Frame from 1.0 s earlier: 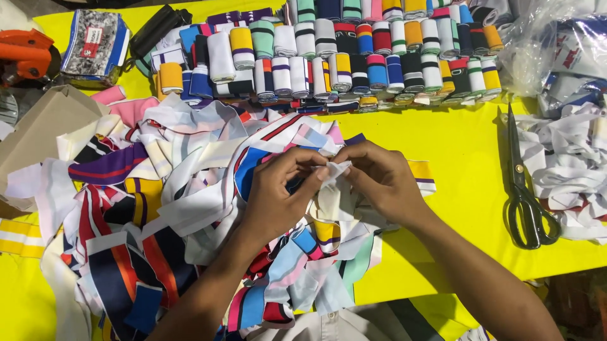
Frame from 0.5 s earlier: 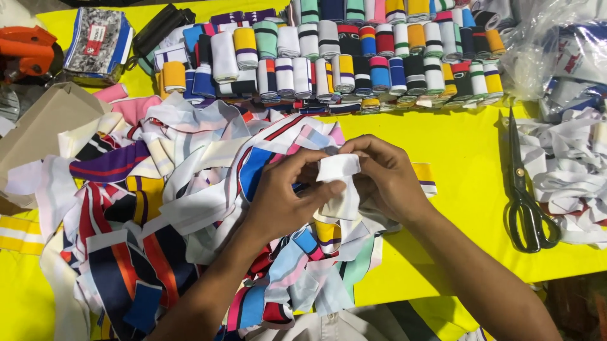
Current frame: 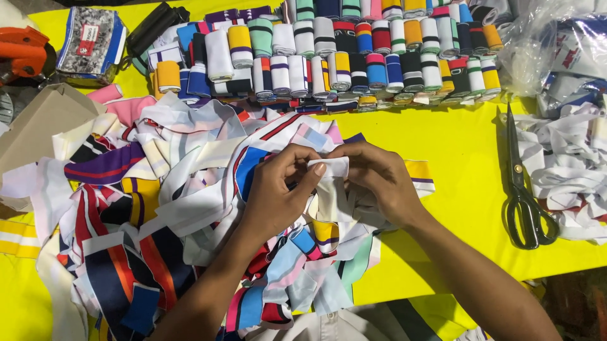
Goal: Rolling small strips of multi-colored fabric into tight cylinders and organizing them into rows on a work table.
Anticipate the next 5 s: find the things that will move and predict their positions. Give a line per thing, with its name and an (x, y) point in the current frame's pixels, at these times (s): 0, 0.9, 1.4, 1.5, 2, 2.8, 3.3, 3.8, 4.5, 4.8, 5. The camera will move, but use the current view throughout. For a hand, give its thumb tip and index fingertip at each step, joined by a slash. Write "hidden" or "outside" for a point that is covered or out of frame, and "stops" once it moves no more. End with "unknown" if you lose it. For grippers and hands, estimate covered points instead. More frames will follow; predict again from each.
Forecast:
left hand: (323, 168)/(322, 161) (323, 165)/(324, 159) (323, 166)/(324, 163) (323, 167)/(324, 162) (322, 166)/(321, 160) (317, 166)/(321, 156) (313, 171)/(321, 162) (320, 174)/(323, 157) (322, 167)/(324, 154) (334, 177)/(324, 144) (329, 171)/(325, 152)
right hand: (352, 167)/(331, 153) (335, 164)/(323, 156) (334, 164)/(323, 162) (332, 165)/(322, 158) (336, 168)/(327, 158) (339, 167)/(329, 156) (346, 165)/(335, 154) (346, 170)/(335, 160) (341, 165)/(333, 152) (338, 170)/(330, 156) (338, 170)/(330, 155)

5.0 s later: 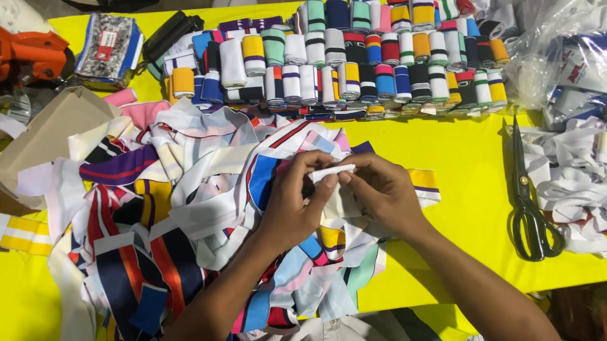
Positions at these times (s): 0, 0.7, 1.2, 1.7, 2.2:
left hand: (335, 178)/(332, 159) (322, 177)/(331, 167) stops

